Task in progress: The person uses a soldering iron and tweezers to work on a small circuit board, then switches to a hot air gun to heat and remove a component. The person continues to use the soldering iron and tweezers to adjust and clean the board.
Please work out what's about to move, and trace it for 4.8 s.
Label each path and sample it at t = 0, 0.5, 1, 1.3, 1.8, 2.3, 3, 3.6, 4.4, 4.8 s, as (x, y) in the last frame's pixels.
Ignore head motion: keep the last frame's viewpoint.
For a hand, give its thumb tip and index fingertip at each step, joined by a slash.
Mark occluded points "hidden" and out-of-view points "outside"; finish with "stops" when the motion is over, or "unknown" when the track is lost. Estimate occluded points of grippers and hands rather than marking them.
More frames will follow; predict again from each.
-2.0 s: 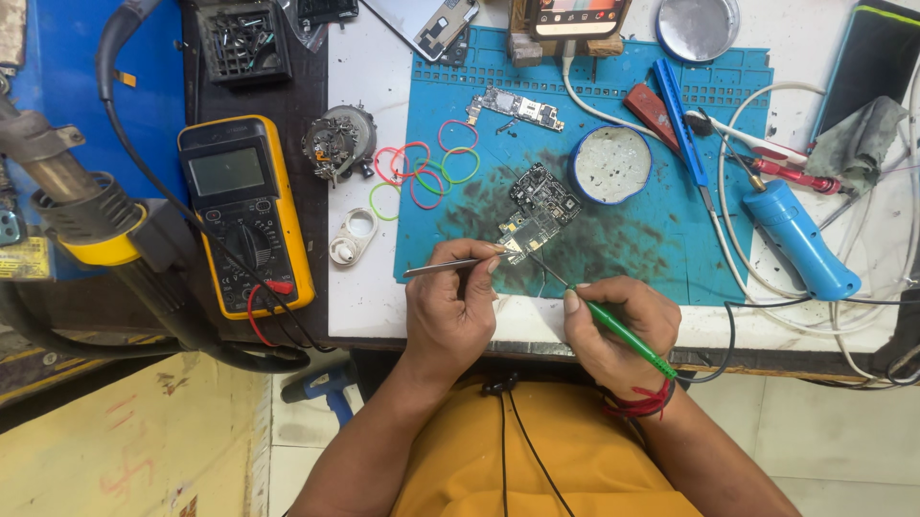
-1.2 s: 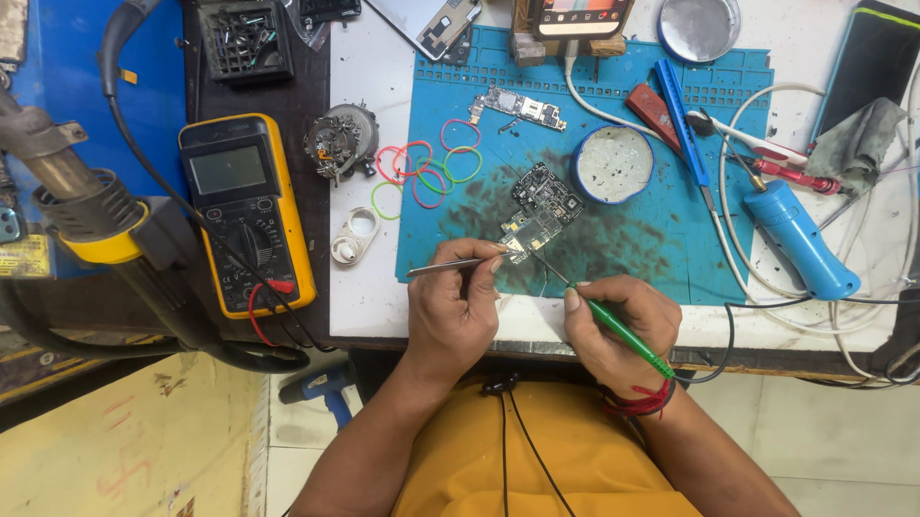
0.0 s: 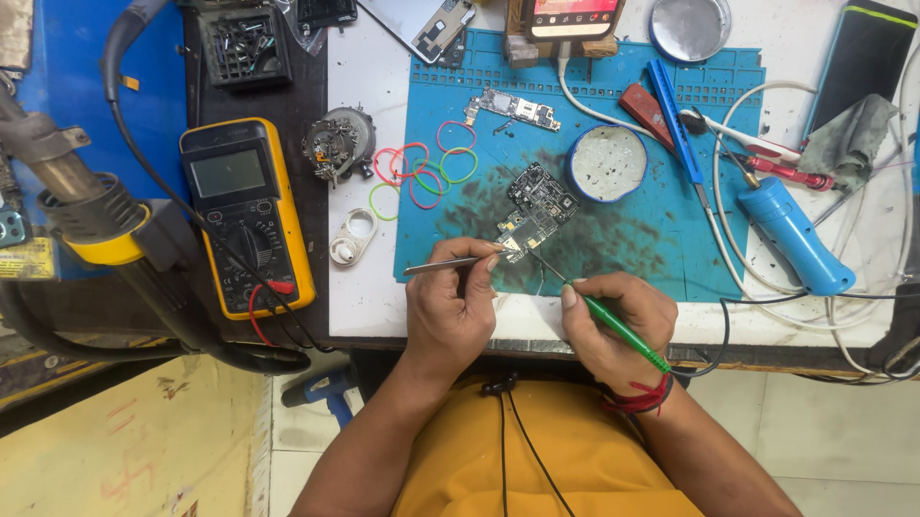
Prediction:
green soldering iron: (615, 325) (665, 325) hidden hidden hidden hidden hidden hidden hidden hidden
metal tweezers: (456, 263) (452, 260) (467, 267) (468, 269) (471, 270) (471, 279) (586, 354) (568, 262) (515, 390) (554, 334)
black and yellow hot air gun: (112, 241) (112, 241) (112, 241) (112, 241) (112, 241) (112, 241) (112, 241) (100, 228) (414, 268) (601, 272)
small dark circuit board: (535, 211) (535, 211) (535, 211) (535, 211) (535, 211) (535, 211) (535, 211) (523, 228) (558, 234) (558, 234)
left hand: (490, 255)/(488, 248) (487, 254)/(482, 246) (502, 263)/(498, 250) (506, 265)/(506, 253) (506, 266)/(504, 254) (511, 274)/(501, 261) (520, 424)/(475, 358) (213, 322)/(175, 315) (394, 367)/(340, 357) (533, 471)/(522, 460)
right hand: (569, 287)/(582, 287) (615, 282)/(629, 272) outside outside outside outside (551, 310)/(536, 289) (544, 268)/(540, 231) (501, 386)/(490, 396) (539, 325)/(526, 320)

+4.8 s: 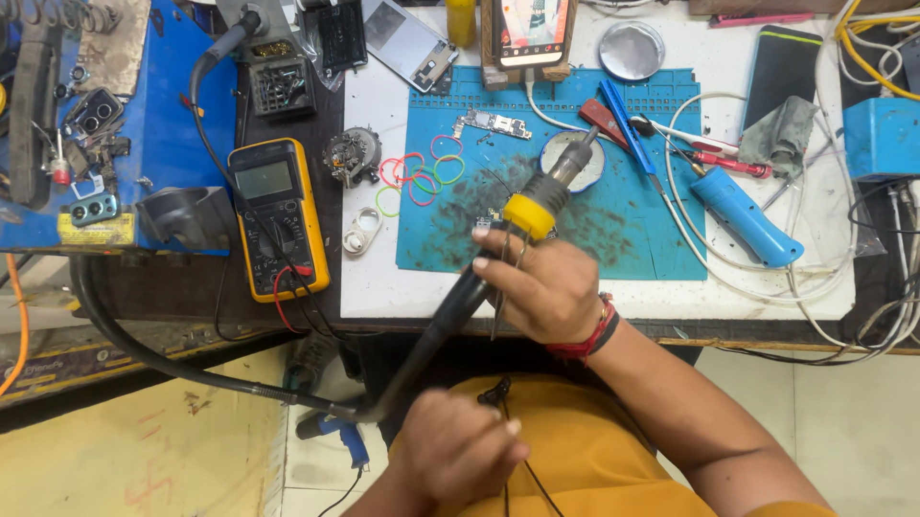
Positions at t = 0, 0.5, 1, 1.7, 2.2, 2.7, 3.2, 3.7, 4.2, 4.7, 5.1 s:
metal tweezers: (505, 280) (579, 313) (664, 210) (649, 202) (644, 201) (646, 204) (599, 248) (568, 250) stops
black and yellow hot air gun: (528, 217) (416, 262) (425, 214) (450, 163) (449, 163) (449, 165) (446, 170) (449, 177) (456, 186) stops
left hand: (506, 424)/(497, 415) (366, 363)/(352, 318) (386, 188)/(377, 209) (390, 78)/(385, 110) (392, 79)/(387, 107) (392, 78)/(388, 106) (408, 82)/(401, 109) (440, 91)/(423, 118) (459, 103)/(442, 130) stops
right hand: (496, 279)/(477, 263) (545, 301)/(545, 256) (631, 200)/(636, 182) (617, 198)/(626, 185) (613, 197)/(624, 185) (614, 199)/(625, 188) (567, 246)/(572, 233) (539, 254)/(540, 239) stops

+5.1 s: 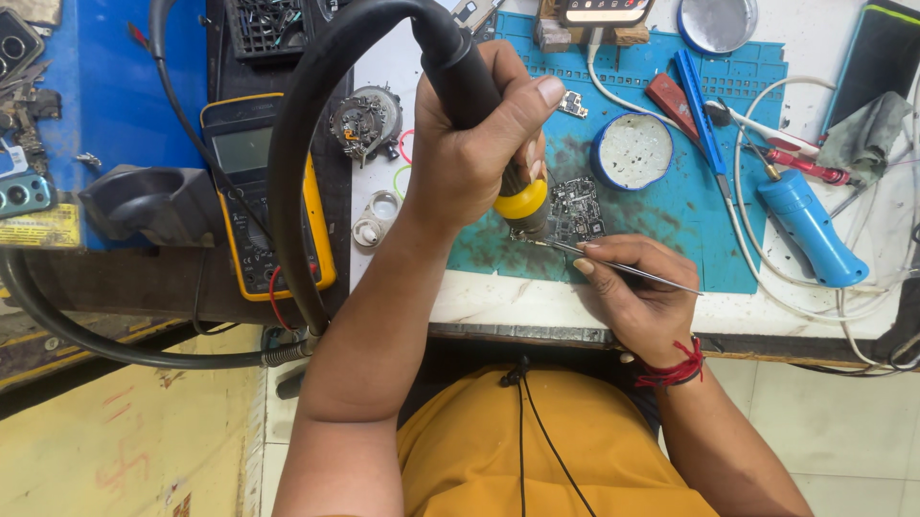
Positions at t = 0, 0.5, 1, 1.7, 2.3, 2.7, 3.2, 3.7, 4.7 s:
metal tweezers: (621, 267) (623, 268) (633, 271) (599, 249) (638, 245) (627, 248) (626, 250) (609, 250) (611, 251)
black and yellow hot air gun: (520, 195) (516, 192) (504, 192) (504, 195) (504, 186) (499, 179) (502, 184) (502, 186) hidden
left hand: (555, 89)/(519, 124) (545, 85)/(513, 117) (532, 81)/(499, 113) (534, 79)/(500, 112) (525, 73)/(495, 107) (512, 68)/(482, 102) (524, 76)/(495, 108) (521, 76)/(494, 108) unknown
right hand: (583, 265)/(590, 251) (584, 267)/(590, 251) (604, 253)/(603, 232) (568, 260)/(569, 228) (615, 247)/(637, 200) (597, 252)/(607, 218) (594, 257)/(597, 236) (587, 256)/(591, 237) (585, 256)/(591, 236)

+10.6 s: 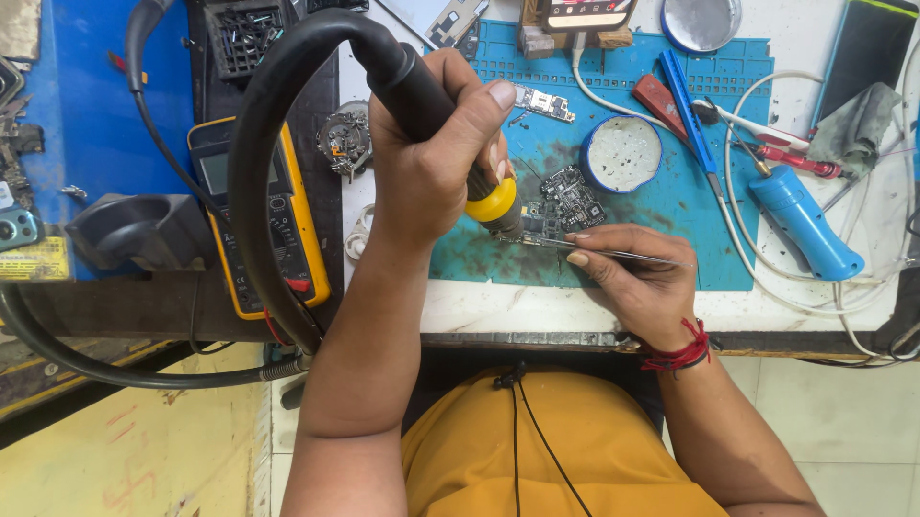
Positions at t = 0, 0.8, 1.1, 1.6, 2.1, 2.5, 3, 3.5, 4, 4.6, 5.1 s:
green soldering iron: hidden hidden hidden hidden hidden hidden hidden hidden hidden (845, 96) (798, 89)
metal tweezers: (602, 251) (632, 189) (625, 186) (658, 287) (646, 285) (603, 385) (526, 373) (455, 301) (436, 319) (468, 254) (466, 252)
black and yellow hot air gun: (492, 198) (398, 286) (253, 361) (84, 226) (115, 251) (125, 243) stops
long blue flat tool: (689, 111) (689, 111) (689, 111) (689, 111) (689, 111) (689, 111) (689, 111) (689, 111) (689, 111) (695, 116) (700, 93)
white toothbrush: (750, 126) (750, 126) (750, 126) (750, 126) (750, 126) (750, 126) (750, 126) (750, 126) (750, 126) (750, 126) (743, 102)
left hand: (504, 93)/(475, 128) (182, 333)/(280, 320) outside/(178, 413) (21, 362)/(135, 291) (187, 350)/(247, 311) (560, 357)/(583, 321) (548, 332)/(552, 320) (480, 288)/(472, 267) (470, 287)/(460, 267) (506, 246)/(499, 222) (510, 245)/(504, 222)
right hand: (576, 257)/(580, 239) (588, 185)/(595, 169) (590, 185)/(601, 165) (627, 278)/(640, 258) (615, 282)/(628, 264) (580, 355)/(601, 352) (713, 327)/(758, 302) (738, 206)/(801, 179) (813, 153)/(894, 136) (779, 125)/(822, 99) (746, 129)/(789, 78)

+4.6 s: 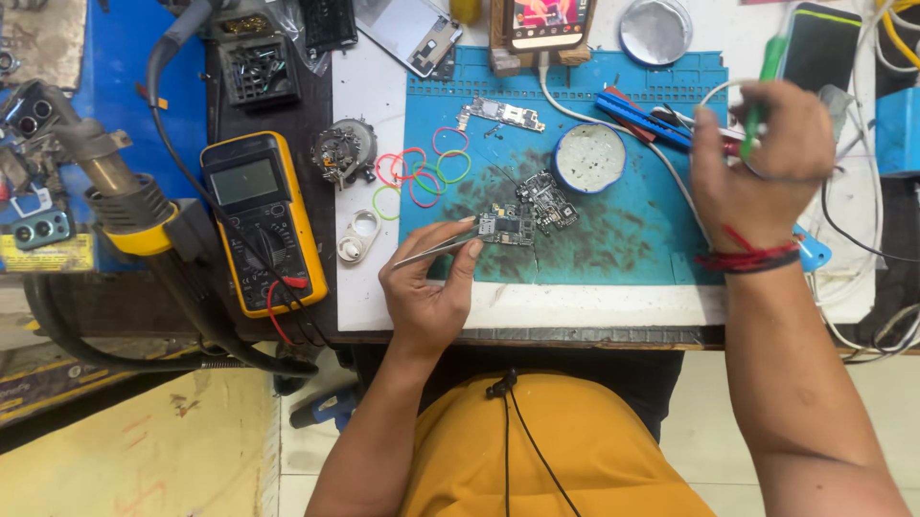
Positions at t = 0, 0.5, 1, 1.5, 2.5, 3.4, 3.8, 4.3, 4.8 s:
green soldering iron: (762, 89) (720, 86) (730, 124) (745, 152) (741, 155) (715, 208) (587, 284) (583, 279) (581, 280)
metal tweezers: (438, 248) (437, 247) (441, 243) (440, 244) (444, 245) (422, 241) (418, 240) (428, 240) (428, 241)
long blue flat tool: (645, 121) (644, 100) (652, 100) stops
right hand: (713, 120)/(742, 93) (686, 127)/(707, 77) (714, 134)/(739, 110) (728, 128)/(719, 146) (726, 132)/(717, 149) (703, 194)/(693, 188) (558, 264)/(566, 261) (551, 263)/(558, 259) (549, 264)/(556, 260)

